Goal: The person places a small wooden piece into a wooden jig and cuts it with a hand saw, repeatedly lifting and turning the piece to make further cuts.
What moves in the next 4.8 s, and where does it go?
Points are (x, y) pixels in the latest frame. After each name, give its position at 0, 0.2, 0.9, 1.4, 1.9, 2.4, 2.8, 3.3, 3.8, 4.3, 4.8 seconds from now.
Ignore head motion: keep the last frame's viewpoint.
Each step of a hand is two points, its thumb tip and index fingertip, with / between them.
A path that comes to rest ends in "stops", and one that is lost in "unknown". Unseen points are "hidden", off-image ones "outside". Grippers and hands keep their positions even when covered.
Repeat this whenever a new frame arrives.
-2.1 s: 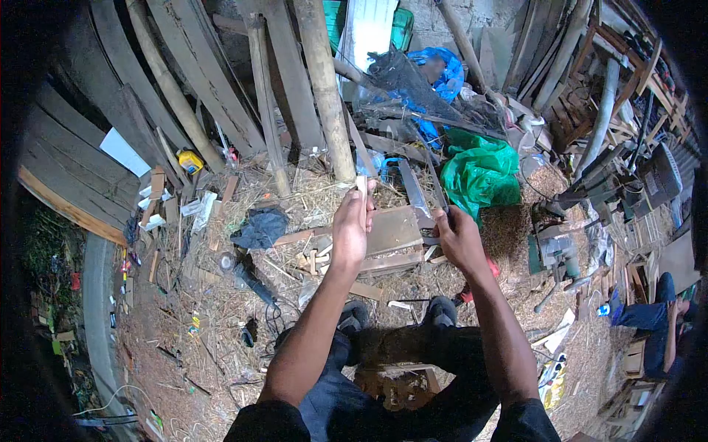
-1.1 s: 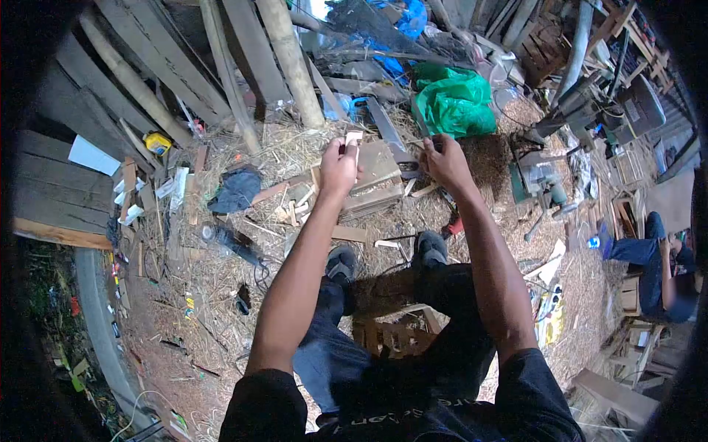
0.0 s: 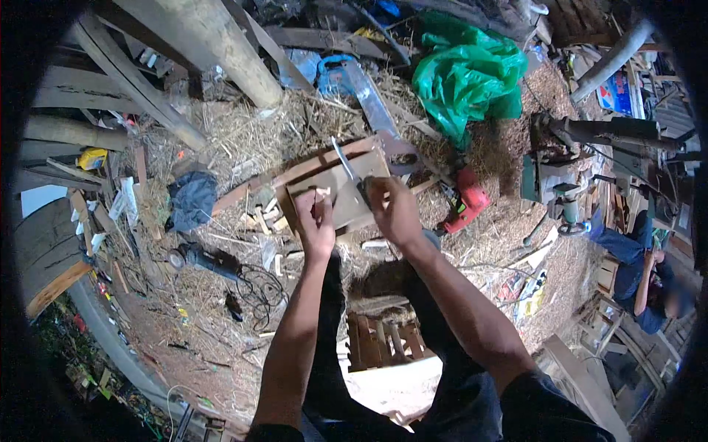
small notched wooden piece: (322, 194) (330, 191) (363, 193) hidden hidden hidden hidden hidden (189, 402) (323, 187) (277, 234)
hand saw with brown handle: (378, 114) (378, 114) (400, 136) hidden hidden hidden hidden hidden (591, 344) (376, 130) (355, 139)
left hand: (328, 199)/(317, 192) (333, 198)/(327, 193) (361, 182)/(365, 183) unknown
right hand: (374, 192)/(375, 182) (404, 181)/(402, 174) (417, 178)/(422, 161) unknown

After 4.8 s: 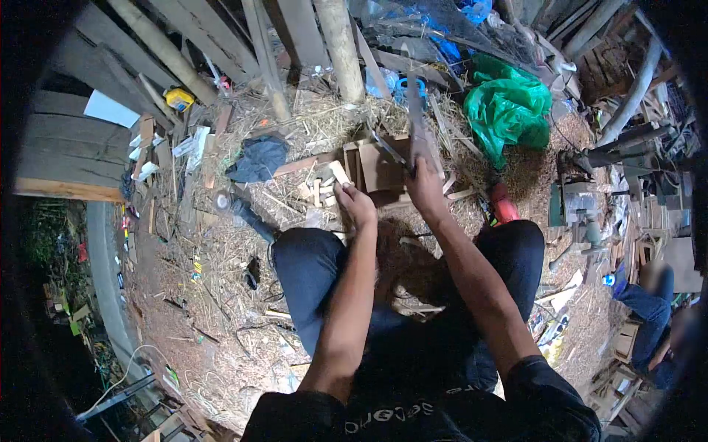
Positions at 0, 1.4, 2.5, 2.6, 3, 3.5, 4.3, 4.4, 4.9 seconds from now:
small notched wooden piece: (340, 175) (399, 163) (412, 153) stops
hand saw with brown handle: (418, 122) (444, 157) (436, 180) (435, 176) (444, 169) (436, 171) (438, 174) (435, 163) (435, 154)
left hand: (344, 184)/(343, 180) (403, 168)/(402, 160) (413, 162)/(416, 154) stops
right hand: (408, 173)/(417, 163) (450, 194)/(445, 209) (439, 220)/(438, 230) (439, 217)/(437, 224) (450, 199)/(445, 216) (441, 202)/(442, 218) (446, 214)/(445, 224) (442, 193)/(442, 206) (443, 188)/(443, 198)

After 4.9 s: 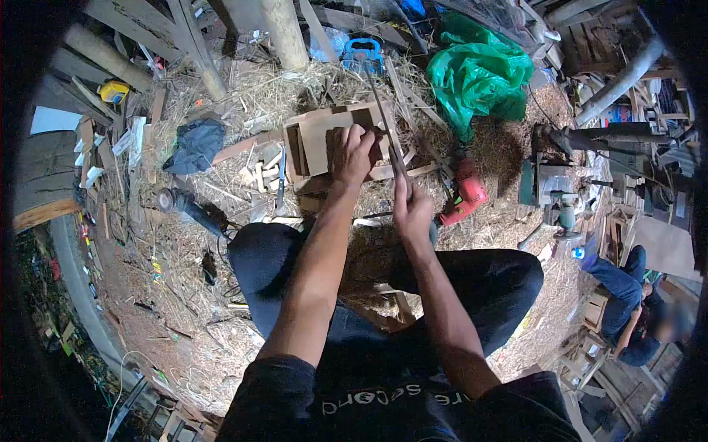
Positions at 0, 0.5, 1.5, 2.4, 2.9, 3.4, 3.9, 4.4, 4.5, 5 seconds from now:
hand saw with brown handle: (389, 138) (400, 171) (423, 108) (404, 173) (411, 147) (400, 155) (410, 174) (410, 171) (407, 173) (407, 157)
right hand: (399, 182)/(399, 191) (412, 222)/(410, 222) (430, 172)/(422, 192) (414, 218)/(413, 227) (419, 200)/(415, 214) (409, 201)/(407, 213) (426, 224)/(426, 239) (424, 220)/(424, 234) (418, 224)/(417, 234) (413, 203)/(411, 217)

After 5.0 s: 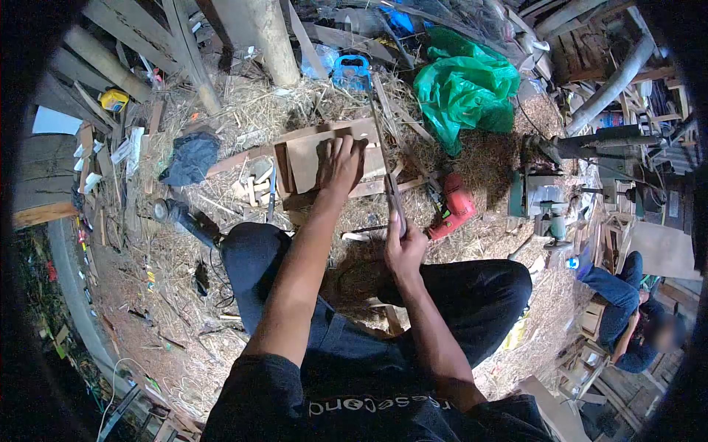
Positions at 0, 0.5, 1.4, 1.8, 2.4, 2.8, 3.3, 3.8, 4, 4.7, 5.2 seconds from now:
hand saw with brown handle: (388, 171) (378, 152) (381, 159) (381, 156) (386, 160) (377, 143) (401, 189) (380, 148) (377, 142) (401, 160) (378, 136)
right hand: (394, 216)/(393, 230) (384, 185)/(383, 200) (388, 194)/(388, 209) (384, 203)/(385, 220) (394, 199)/(391, 214) (384, 179)/(384, 196) (409, 260)/(408, 276) (386, 187)/(386, 203) (385, 179)/(384, 197) (408, 214)/(404, 231) (387, 169)/(388, 192)

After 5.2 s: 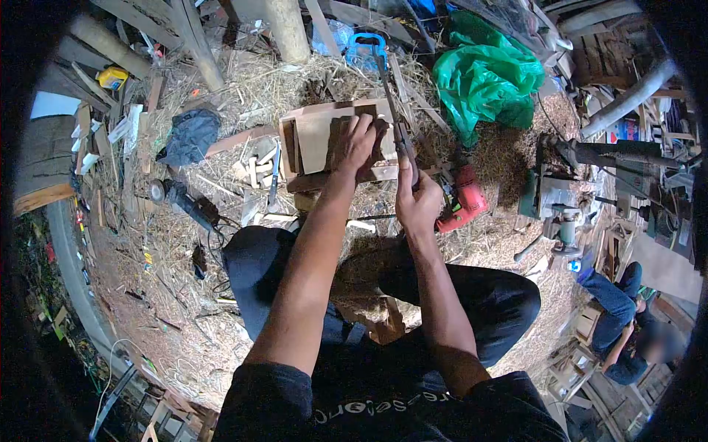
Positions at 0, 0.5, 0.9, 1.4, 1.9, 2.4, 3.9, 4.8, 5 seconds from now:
small notched wooden piece: (368, 124) (376, 140) (380, 132) (379, 119) (234, 65) hidden hidden hidden hidden
hand saw with brown handle: (397, 124) (402, 148) (401, 194) (447, 227) outside hidden hidden hidden hidden
left hand: (372, 134)/(374, 127) (372, 148)/(382, 139) (377, 138)/(384, 130) (380, 127)/(381, 118) (226, 84)/(233, 67) unknown
right hand: (405, 162)/(404, 186) (406, 190)/(400, 213) (401, 247)/(396, 261) (463, 303)/(459, 308) outside unknown

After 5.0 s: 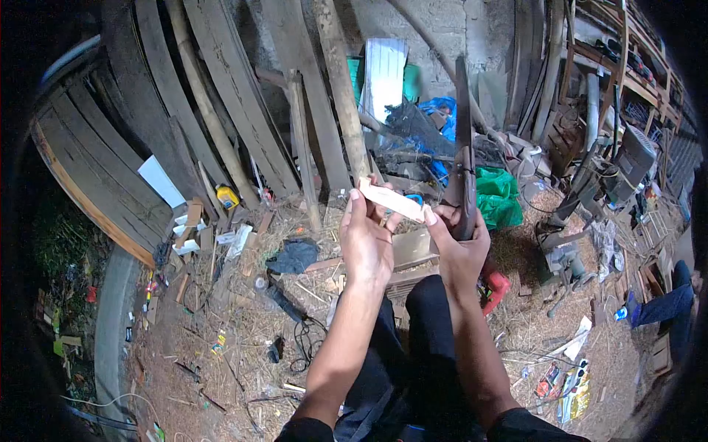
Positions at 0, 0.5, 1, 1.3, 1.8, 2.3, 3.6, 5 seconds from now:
small notched wooden piece: (392, 200) (398, 237) (402, 232) (411, 235) (412, 240) (413, 240) (413, 240) (407, 239)
hand saw with brown handle: (464, 155) (430, 138) (422, 174) (442, 211) (426, 244) (426, 248) (425, 234) (431, 237)
left hand: (353, 191)/(369, 178) (401, 214)/(406, 206) (407, 221)/(416, 230) (412, 239)/(416, 231) (412, 246)/(414, 240) (412, 247)/(417, 240) (414, 246)/(417, 239) (391, 244)/(385, 231)
right hand: (434, 213)/(446, 213) (420, 207)/(432, 189) (417, 212)/(426, 208) (434, 235)/(442, 239) (431, 271)/(433, 284) (429, 273)/(429, 285) (435, 253)/(433, 264) (440, 262)/(436, 279)

